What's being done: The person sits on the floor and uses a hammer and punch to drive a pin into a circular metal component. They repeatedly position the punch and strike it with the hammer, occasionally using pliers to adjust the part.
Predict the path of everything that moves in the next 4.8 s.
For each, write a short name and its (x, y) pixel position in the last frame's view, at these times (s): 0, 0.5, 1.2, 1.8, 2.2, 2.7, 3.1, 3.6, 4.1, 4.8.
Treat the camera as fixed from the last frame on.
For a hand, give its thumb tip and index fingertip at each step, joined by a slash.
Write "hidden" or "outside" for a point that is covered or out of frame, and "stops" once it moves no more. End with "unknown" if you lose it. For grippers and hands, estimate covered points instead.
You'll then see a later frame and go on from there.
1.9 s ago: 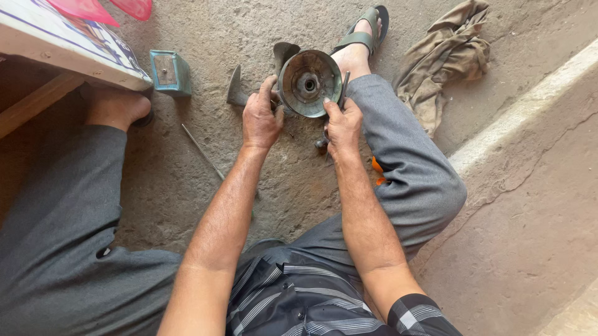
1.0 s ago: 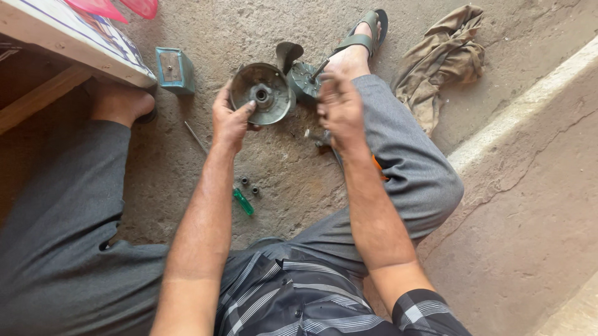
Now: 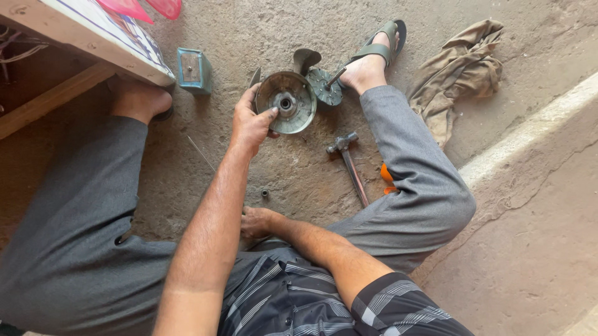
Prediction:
round metal motor housing: (285, 103) (281, 95) (297, 94) (298, 90) (279, 92) (281, 97) (279, 95) (281, 98) (282, 98) (274, 88)
long steel punch: hidden hidden hidden (265, 218) (289, 192) (349, 128) (325, 108) (326, 104) (329, 105) (313, 85)
green-handled screwdriver: (207, 161) (237, 194) stops
left hand: (277, 108)/(264, 83) (273, 101)/(261, 73) (285, 100)/(275, 70) (287, 96)/(275, 69) (270, 101)/(255, 76) (271, 105)/(257, 79) (268, 104)/(255, 78) (270, 107)/(258, 80) (271, 107)/(258, 80) (265, 97)/(254, 68)
right hand: (243, 234)/(231, 229) (246, 239)/(243, 234) (225, 245)/(220, 241) (215, 244)/(199, 236) (258, 199)/(256, 193) (362, 131)/(364, 122) (326, 108)/(333, 102) (325, 104)/(333, 96) (324, 103)/(332, 97) (304, 87)/(315, 81)

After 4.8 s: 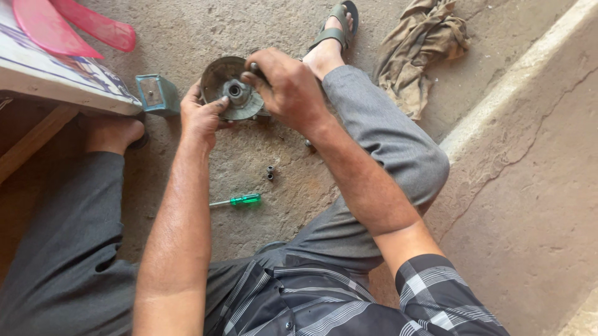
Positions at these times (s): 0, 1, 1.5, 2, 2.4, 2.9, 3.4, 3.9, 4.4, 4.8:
round metal motor housing: (233, 89) (250, 101) (249, 101) (239, 88) stops
ball-peen hammer: (309, 144) (309, 144) (309, 144) (309, 144) (327, 143) (317, 144) (308, 96) (310, 131) (323, 132) (315, 121)
long steel punch: (251, 72) (265, 84) (262, 88) (266, 86) (254, 89) (265, 88) (267, 89) hidden hidden hidden
left hand: (227, 99)/(211, 75) (243, 111)/(225, 90) (246, 107)/(214, 85) (266, 86)/(268, 68) (273, 91)/(266, 89) (275, 91)/(267, 87) (278, 95)/(270, 94) stops
right hand: (244, 75)/(252, 67) (259, 88)/(265, 80) (256, 94)/(262, 85) (264, 100)/(268, 87) (313, 144)/(330, 128) (311, 144)/(320, 139) (302, 102)/(307, 87) (274, 106)/(279, 64) (280, 109)/(287, 71) (284, 101)/(292, 64)

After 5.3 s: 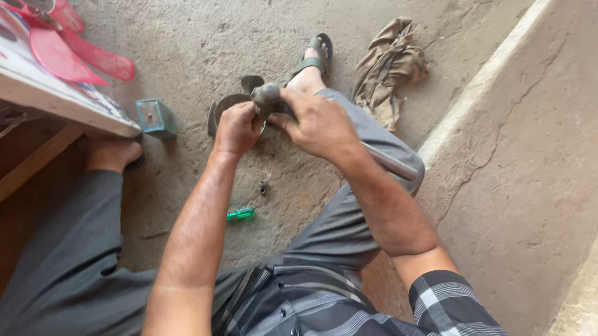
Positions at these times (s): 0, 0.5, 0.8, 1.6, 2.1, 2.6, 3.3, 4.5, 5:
round metal motor housing: (235, 105) (235, 105) (235, 105) (239, 109) (255, 113) (256, 113) (267, 105) (260, 119) (258, 119)
ball-peen hammer: (308, 119) (298, 107) (315, 158) stops
long steel punch: hidden (262, 109) (263, 107) (268, 113) (282, 126) (191, 134) (212, 142) (225, 134) (233, 131)
left hand: (267, 110)/(265, 108) (269, 112)/(263, 110) (271, 114)/(264, 110) (275, 117)/(269, 116) (288, 123)/(288, 119) (171, 130)/(175, 123) (217, 138)/(212, 131) (236, 130)/(232, 128) (249, 127)/(245, 123)
right hand: (272, 116)/(280, 89) (290, 118)/(297, 106) (296, 153)/(292, 150) (255, 135)/(265, 121) (277, 133)/(275, 117) (274, 130)/(279, 102) (290, 118)/(290, 97) (282, 133)/(283, 113) (279, 133)/(282, 112)

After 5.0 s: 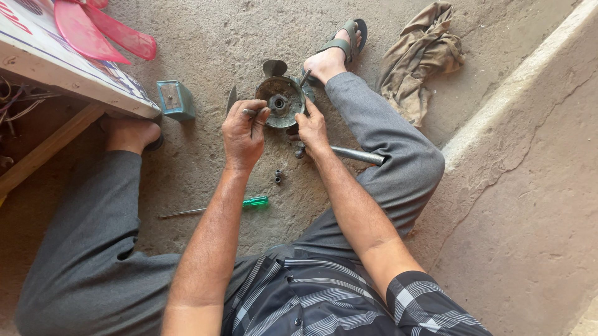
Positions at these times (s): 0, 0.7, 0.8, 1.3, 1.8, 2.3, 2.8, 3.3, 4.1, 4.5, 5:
ball-peen hammer: (335, 151) (335, 151) (335, 151) (335, 151) (335, 151) (335, 151) (331, 149) (341, 114) (353, 76) (346, 74) (339, 103)
long steel punch: (252, 113) (252, 111) (252, 110) (253, 110) (254, 110) (261, 109) (274, 94) (286, 94) stops
left hand: (268, 110)/(265, 105) (267, 107)/(264, 102) (267, 107)/(264, 102) (268, 107)/(265, 103) (270, 108)/(268, 103) (276, 108)/(272, 106) (284, 98)/(279, 95) (291, 100)/(287, 96) stops
right hand: (298, 116)/(302, 94) (297, 117)/(302, 95) (297, 117)/(302, 94) (298, 116)/(303, 95) (298, 117)/(302, 94) (295, 111)/(309, 94) (317, 139)/(320, 140) (358, 146)/(355, 111) (355, 120)/(367, 77) (353, 122)/(368, 84) (349, 135)/(353, 98)

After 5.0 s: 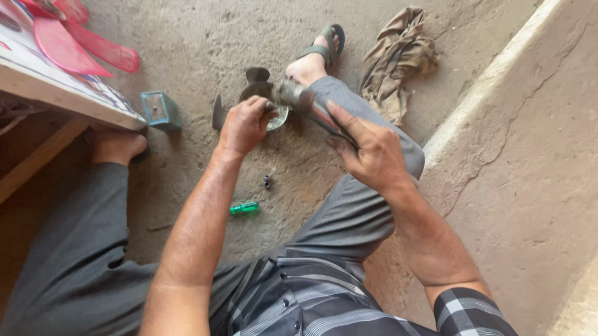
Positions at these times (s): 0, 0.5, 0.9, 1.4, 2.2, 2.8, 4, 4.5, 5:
round metal motor housing: (265, 105) (265, 105) (265, 105) (266, 107) (249, 94) (289, 101) (275, 104) (272, 110) (269, 110)
ball-peen hammer: (316, 110) (325, 151) (320, 152) stops
long steel punch: (269, 105) (274, 108) (272, 109) (252, 114) (189, 122) (227, 137) (201, 124) (220, 118) (230, 120)
left hand: (275, 112)/(270, 108) (282, 116)/(277, 111) (278, 116)/(272, 113) (267, 117)/(267, 112) (184, 120)/(183, 113) (231, 132)/(228, 127) (200, 121)/(200, 116) (227, 115)/(225, 111) (245, 115)/(243, 111)
right hand: (331, 141)/(332, 105) (317, 152)/(315, 152) (293, 138)/(300, 124) (281, 123)/(281, 116) (272, 114)/(280, 96) (307, 114)/(303, 112) (297, 116)/(290, 116) (295, 120)/(288, 123) (291, 121)/(285, 124)

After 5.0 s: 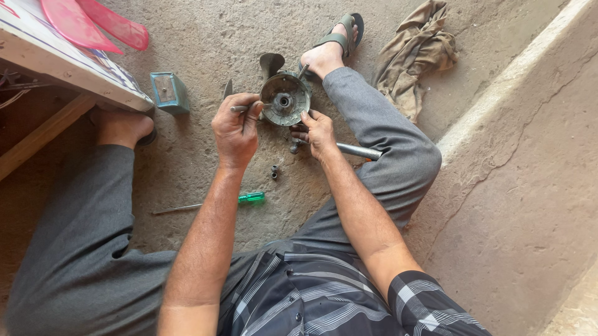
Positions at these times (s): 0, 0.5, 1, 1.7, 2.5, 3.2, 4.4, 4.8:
ball-peen hammer: (337, 147) (337, 147) (337, 147) (337, 147) (320, 174) (322, 95) (376, 98) (356, 100)
long steel punch: (246, 108) (256, 106) (255, 105) (260, 102) (276, 89) hidden (281, 94) (280, 94)
left hand: (262, 104)/(260, 100) (272, 102)/(270, 98) (271, 102)/(269, 98) (275, 101)/(273, 99) (284, 97)/(280, 94) (286, 98)/(285, 89) (287, 98)/(284, 96) (286, 100)/(282, 97)
right hand: (303, 112)/(297, 114) (303, 113)/(296, 113) (303, 113)/(297, 114) (301, 112)/(296, 112) (320, 181)/(330, 169) (332, 116)/(333, 73) (353, 131)/(379, 96) (342, 138)/(362, 101)

